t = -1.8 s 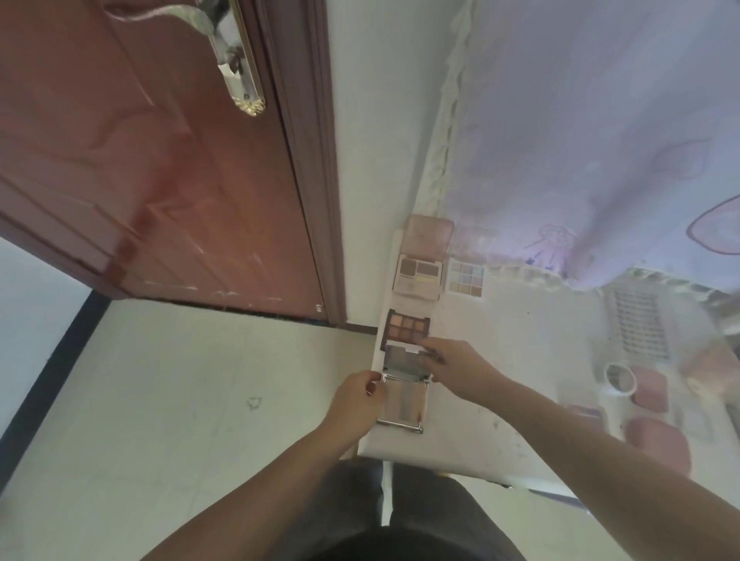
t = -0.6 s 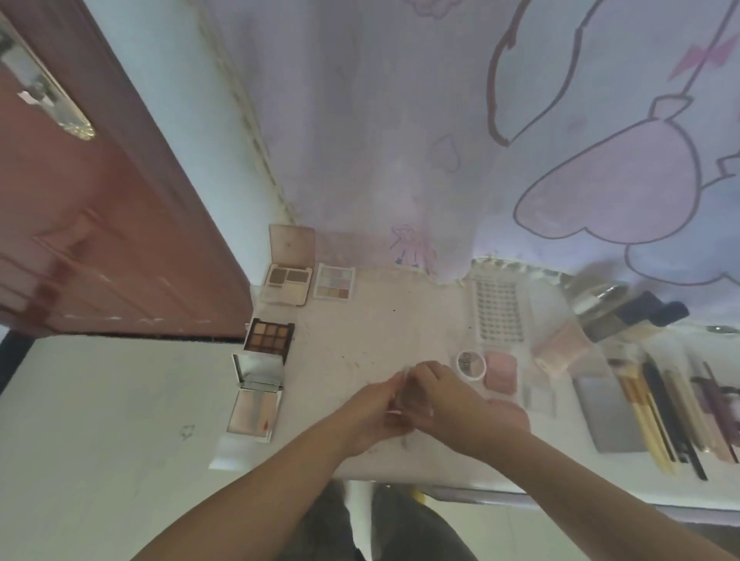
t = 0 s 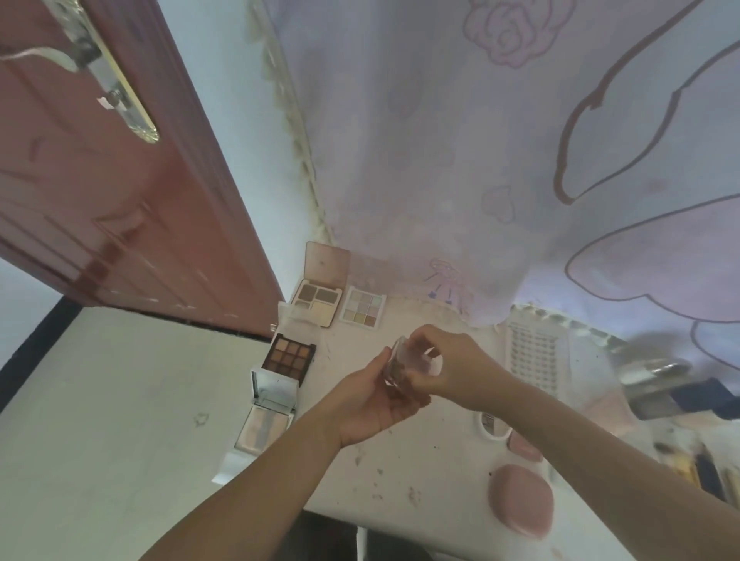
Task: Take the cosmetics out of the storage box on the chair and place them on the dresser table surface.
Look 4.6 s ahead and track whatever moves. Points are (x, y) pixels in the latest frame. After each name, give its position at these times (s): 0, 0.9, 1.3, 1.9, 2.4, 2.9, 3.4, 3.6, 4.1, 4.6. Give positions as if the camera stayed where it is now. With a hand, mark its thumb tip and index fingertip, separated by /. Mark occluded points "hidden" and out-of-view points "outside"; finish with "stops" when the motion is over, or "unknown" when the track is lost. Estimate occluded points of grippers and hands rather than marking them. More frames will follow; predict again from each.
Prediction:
small red-brown eyeshadow quad: (410, 363) (408, 310) stops
round three-shade concealer pot: (493, 425) (493, 425) (493, 425) (474, 406) (450, 390) (435, 333) (451, 319) (447, 317) stops
round clear lid with black lettering: (494, 422) (494, 422) (494, 422) (481, 403) (459, 388) (488, 339) (472, 326) (467, 325) (478, 325) (478, 325)
small rectangular pink blush compact: (524, 446) (524, 446) (524, 446) (524, 446) (524, 446) (524, 446) (524, 446) (524, 446) (519, 428) (506, 411)
left hand: (391, 349)/(424, 363) (404, 319)/(405, 315) (409, 335)/(415, 336) (460, 393)/(481, 411) (454, 362)/(467, 395) (456, 347)/(449, 331) (447, 326)/(446, 297) (442, 324)/(438, 293) (500, 422)/(495, 415) (502, 394)/(524, 418)
right hand: (404, 373)/(406, 353) (426, 292)/(424, 297) (451, 320)/(443, 314) (461, 406)/(466, 387) (454, 405)/(438, 365) (473, 345)/(489, 322) (467, 328)/(482, 310) (463, 325)/(480, 308) (523, 443)/(522, 427) (501, 433)/(498, 401)

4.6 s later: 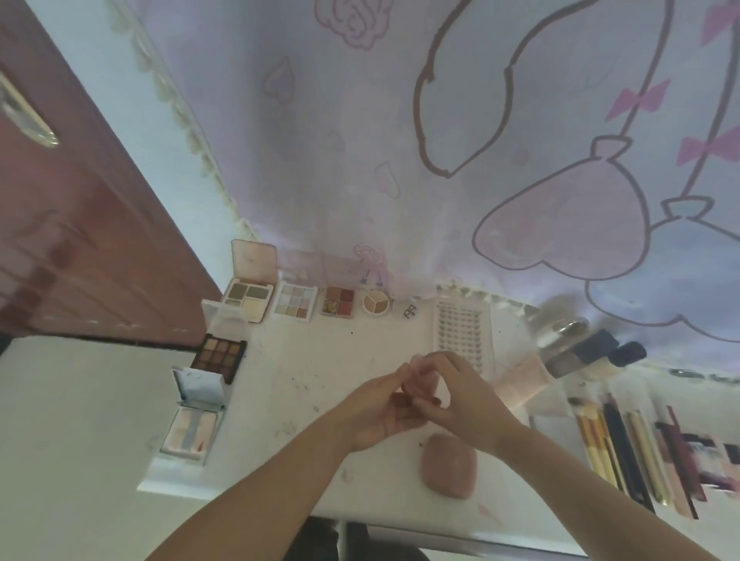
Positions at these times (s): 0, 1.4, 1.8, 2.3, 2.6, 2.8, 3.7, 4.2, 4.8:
small rectangular pink blush compact: (421, 381) (268, 345) stops
rounded pink powder compact: (449, 465) (449, 465) (439, 462) (430, 446) (415, 416) (378, 413) (300, 341) (312, 339) (312, 339)
rectangular silver powder compact: (557, 433) (557, 433) (557, 433) (557, 433) (557, 433) hidden hidden hidden (538, 438)
left hand: (414, 364)/(435, 383) (308, 382)/(315, 378) (419, 455)/(439, 453) (421, 418)/(445, 432) (390, 386)/(431, 395) (357, 383)/(404, 400) (297, 357)/(302, 359) (446, 418)/(453, 417) (534, 458)/(548, 467)
right hand: (416, 402)/(414, 372) (334, 324)/(330, 321) (439, 488)/(432, 445) (419, 467)/(418, 416) (409, 439)/(405, 389) (382, 387)/(382, 373) (334, 315)/(332, 315) (491, 393)/(482, 389) (554, 462)/(569, 457)

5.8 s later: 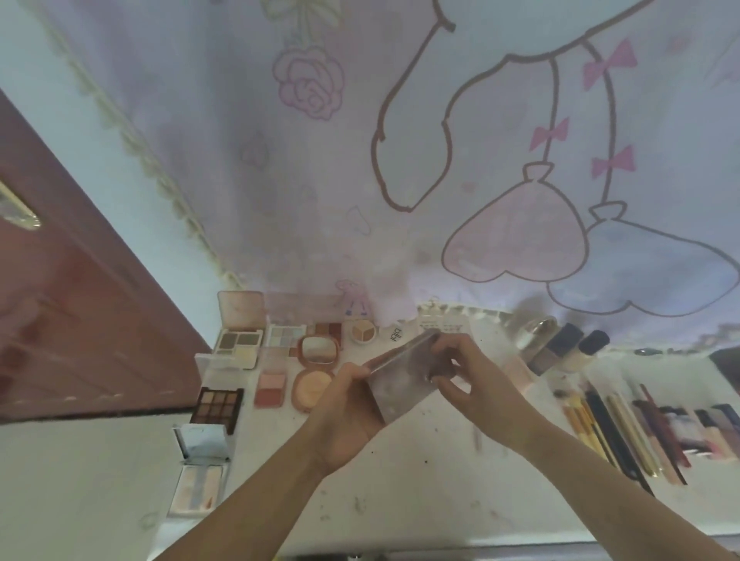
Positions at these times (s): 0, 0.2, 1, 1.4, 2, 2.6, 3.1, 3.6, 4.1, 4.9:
rectangular silver powder compact: (407, 376) (397, 377) (374, 352) (367, 373) (357, 373) (363, 392) (367, 398) (305, 454) (263, 463) (275, 455)
left hand: (380, 375)/(412, 354) (379, 373)/(403, 351) (353, 333)/(380, 335) (357, 349)/(366, 333) (356, 388)/(340, 324) (348, 361)/(357, 338) (342, 373)/(359, 361) (292, 463)/(298, 457) (255, 494)/(248, 488) (475, 437)/(484, 433)
right hand: (433, 376)/(431, 354) (430, 366)/(436, 358) (384, 371)/(391, 355) (377, 384)/(381, 366) (357, 365)/(359, 367) (341, 371)/(350, 354) (360, 368)/(359, 364) (316, 399)/(322, 406) (281, 411)/(275, 409) (490, 460)/(484, 439)

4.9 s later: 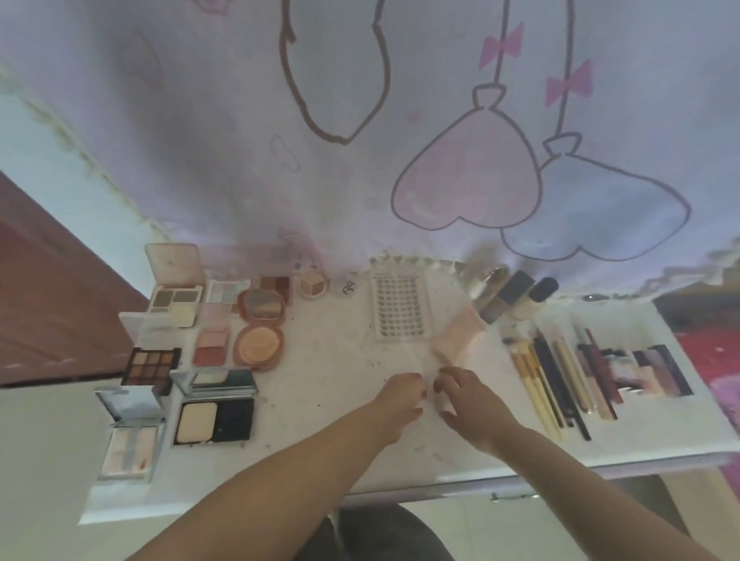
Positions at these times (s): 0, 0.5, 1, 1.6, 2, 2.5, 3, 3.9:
small clear case of white highlighter: (431, 391) (380, 383) (319, 346) (299, 335) (305, 335) stops
false eyelash tray: (399, 305) (399, 305) (399, 305) (399, 305) (399, 302) (404, 322) (384, 359) (316, 407)
clear rectangular eyelash box lid: (399, 305) (399, 305) (399, 305) (399, 305) (399, 304) (398, 323) (324, 356) (221, 405)
left hand: (424, 386)/(432, 382) (372, 375)/(391, 377) (312, 355)/(317, 351) (318, 357)/(315, 343) (396, 306)/(379, 296) (426, 333)/(390, 306) (329, 376)/(326, 347) (239, 422)/(228, 410)
right hand: (440, 408)/(435, 388) (383, 370)/(384, 368) (330, 315)/(328, 318) (326, 302)/(322, 291) (426, 289)/(425, 284) (402, 314)/(385, 320) (409, 354)/(387, 354) (350, 400)/(357, 380)

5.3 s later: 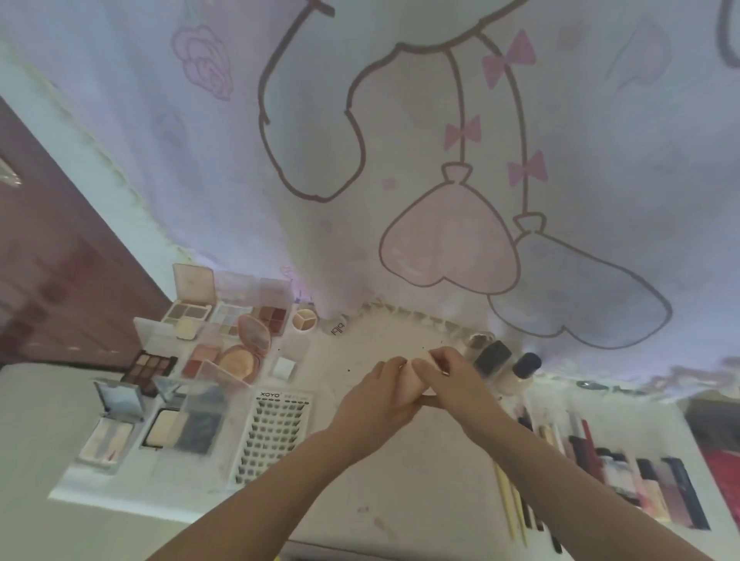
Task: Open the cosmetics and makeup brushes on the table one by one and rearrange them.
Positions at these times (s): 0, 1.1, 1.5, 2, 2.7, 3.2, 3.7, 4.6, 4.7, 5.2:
peach cosmetic tube: (412, 382) (330, 349) (326, 349) (316, 370) stops
small peach cap: (430, 361) (374, 348) (351, 355) stops
small white cosmetic bottle: (473, 349) hidden hidden (459, 339) (399, 343) (364, 385) (367, 358) (347, 352) (352, 340) (365, 314)
shiny metallic bottle cap: (481, 340) hidden hidden hidden (408, 334) (387, 353) (394, 336) (408, 315) (408, 317) (394, 337)
left hand: (417, 398)/(403, 357) (344, 362)/(321, 353) (343, 359)/(319, 346) (447, 352)/(445, 331) (401, 345)/(396, 326) (371, 363)/(377, 372) (373, 334)/(383, 344) (357, 329)/(363, 341) (355, 328)/(358, 327) (369, 320)/(360, 310)
right hand: (415, 359)/(418, 358) (372, 351)/(375, 343) (355, 346)/(358, 334) (466, 331)/(463, 327) (396, 316)/(416, 341) (384, 359)/(372, 347) (388, 315)/(385, 335) (396, 326)/(398, 317) (402, 323)/(406, 315) (396, 331)/(402, 330)

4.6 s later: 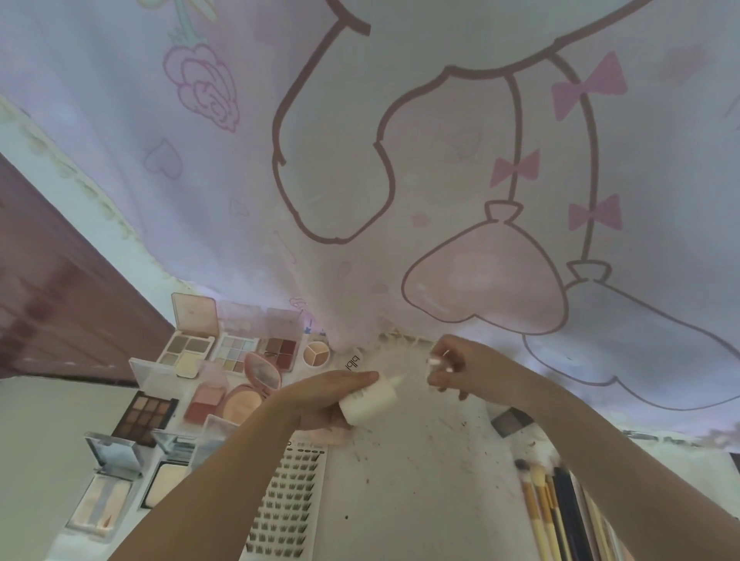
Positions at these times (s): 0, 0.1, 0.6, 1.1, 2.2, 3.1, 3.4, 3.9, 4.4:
small white cosmetic bottle: (369, 400) (373, 383) (384, 348) stops
shiny metallic bottle cap: (439, 363) (436, 360) (414, 370) stops
square frosted foundation bottle: (508, 423) (508, 423) (508, 423) (508, 423) (375, 416) (398, 385) (399, 392) stops
square black bottle cap: (528, 407) (528, 407) (528, 407) hidden (521, 403) (428, 400) (429, 401) (430, 403) hidden
beige foundation bottle with black cap: (551, 424) (551, 424) (551, 424) (551, 424) (551, 424) (551, 424) (551, 428) (551, 436) (519, 434)
left hand: (380, 376)/(387, 388) (378, 373)/(380, 368) (389, 355)/(378, 343) (444, 395)/(442, 370) (387, 428)/(382, 411) (408, 393)/(394, 374) (459, 418)/(460, 394) (549, 439)/(539, 422) (529, 442)/(515, 425)
right hand: (426, 376)/(428, 364) (430, 369)/(433, 358) (417, 365)/(423, 363) (494, 354)/(489, 349) (502, 403)/(502, 410) (426, 411)/(430, 382) (534, 375)/(524, 372) (553, 414)/(560, 415) (534, 368)/(552, 408)

